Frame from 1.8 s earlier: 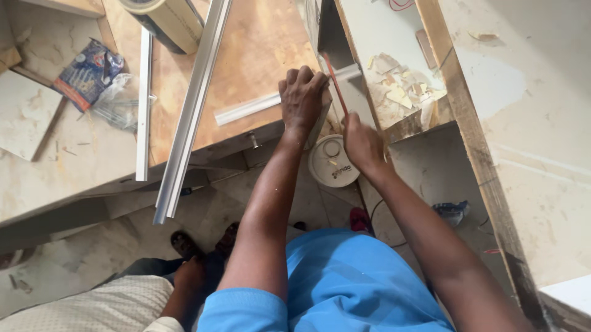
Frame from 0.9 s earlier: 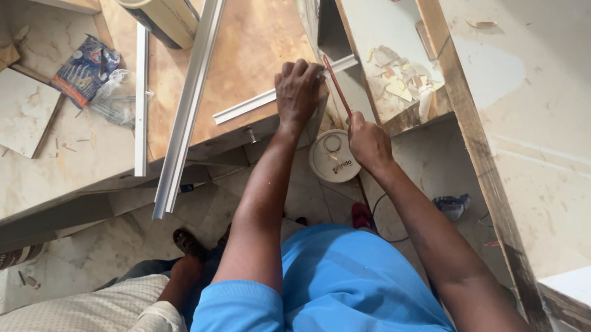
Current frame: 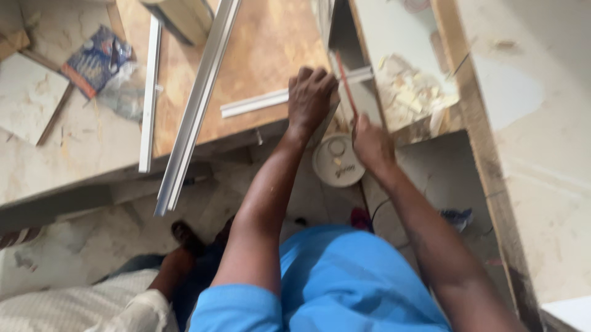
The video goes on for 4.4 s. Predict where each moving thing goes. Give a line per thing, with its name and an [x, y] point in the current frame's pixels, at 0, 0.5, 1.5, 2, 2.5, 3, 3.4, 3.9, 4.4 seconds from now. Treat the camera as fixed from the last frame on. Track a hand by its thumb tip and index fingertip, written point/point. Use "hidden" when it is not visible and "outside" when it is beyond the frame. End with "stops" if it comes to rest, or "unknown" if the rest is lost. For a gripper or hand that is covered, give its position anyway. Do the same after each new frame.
red hacksaw blade: [347, 87] [342, 71] [348, 89] [349, 82] [343, 81] [343, 70] [343, 68] [346, 87] [345, 82]
right hand: [353, 113]/[360, 117] [359, 106]/[358, 121] [361, 123]/[363, 125] [354, 119]/[359, 122] [360, 121]/[360, 120] [351, 104]/[353, 106] [352, 108]/[351, 106] [359, 124]/[359, 126] [354, 111]/[358, 113]

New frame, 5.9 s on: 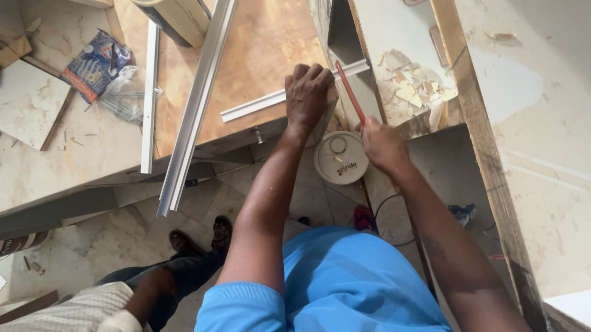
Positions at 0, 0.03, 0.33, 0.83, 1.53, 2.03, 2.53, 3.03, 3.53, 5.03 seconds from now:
red hacksaw blade: [351, 94] [351, 92] [354, 89] [350, 93] [341, 70] [337, 61] [336, 60] [340, 74] [348, 91] [339, 69]
right hand: [361, 126]/[366, 129] [361, 126]/[368, 130] [364, 131]/[371, 108] [365, 141]/[362, 108] [358, 121]/[354, 89] [355, 113]/[347, 79] [355, 110]/[351, 73] [349, 122]/[353, 102] [354, 133]/[355, 124] [346, 115]/[346, 108]

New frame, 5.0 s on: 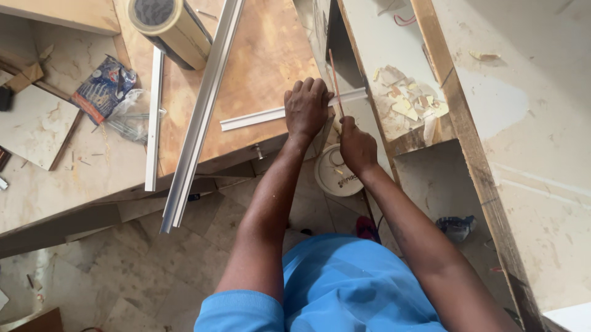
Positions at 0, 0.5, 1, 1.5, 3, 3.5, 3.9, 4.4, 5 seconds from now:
red hacksaw blade: [337, 87] [348, 102] [348, 119] [336, 84] [340, 92] [345, 111] [346, 117] [347, 97] [345, 116]
right hand: [345, 130]/[345, 123] [358, 141]/[360, 145] [359, 157]/[362, 159] [348, 126]/[350, 125] [347, 134]/[350, 129] [354, 149]/[357, 146] [353, 154]/[356, 150] [361, 140]/[364, 137] [359, 155]/[360, 148]

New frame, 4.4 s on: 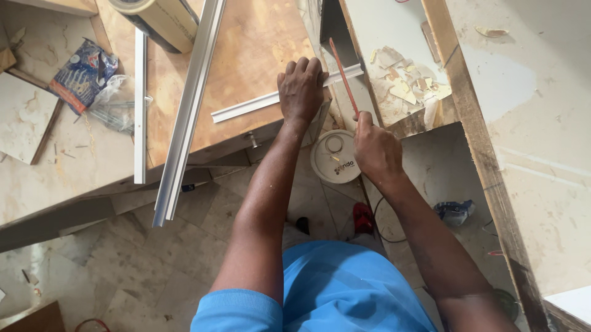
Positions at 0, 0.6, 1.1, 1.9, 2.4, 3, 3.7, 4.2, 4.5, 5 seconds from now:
red hacksaw blade: [344, 78] [342, 99] [334, 76] [334, 68] [336, 81] [338, 92] [338, 83] [334, 78] stops
right hand: [359, 123]/[363, 121] [357, 140]/[358, 132] [343, 115]/[345, 113] [345, 117]/[346, 112] [341, 119]/[344, 115] [343, 137]/[347, 135] [349, 124]/[350, 122] [346, 118]/[348, 120] [341, 112]/[343, 111] [341, 123]/[345, 119]

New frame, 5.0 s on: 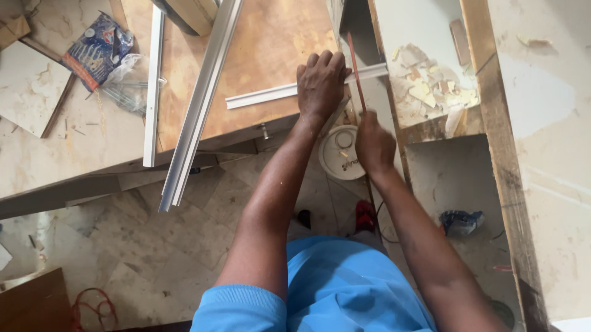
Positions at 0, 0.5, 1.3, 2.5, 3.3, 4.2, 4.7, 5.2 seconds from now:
red hacksaw blade: [356, 75] [352, 56] [352, 55] [351, 57] [357, 88] [358, 92] [356, 78] [355, 67]
right hand: [359, 124]/[363, 119] [358, 116]/[360, 110] [356, 115]/[359, 111] [358, 117]/[361, 110] [363, 135]/[365, 133] [365, 131]/[367, 129] [362, 120]/[365, 116] [360, 111]/[360, 109]

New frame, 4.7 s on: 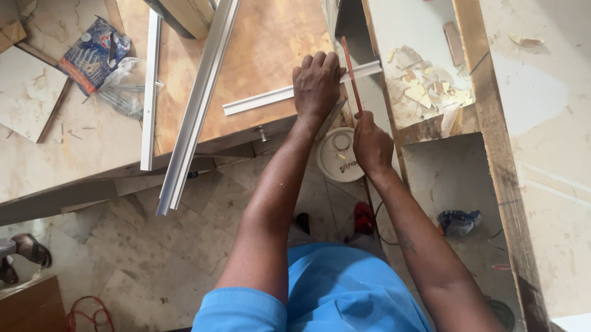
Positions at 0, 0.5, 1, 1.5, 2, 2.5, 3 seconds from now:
red hacksaw blade: [353, 77] [351, 66] [352, 69] [346, 60] [348, 63] [350, 66] [356, 91]
right hand: [358, 119]/[361, 115] [357, 110]/[357, 108] [358, 114]/[359, 110] [356, 106]/[358, 101] [356, 112]/[358, 106] [355, 116]/[357, 108] [361, 132]/[363, 131]

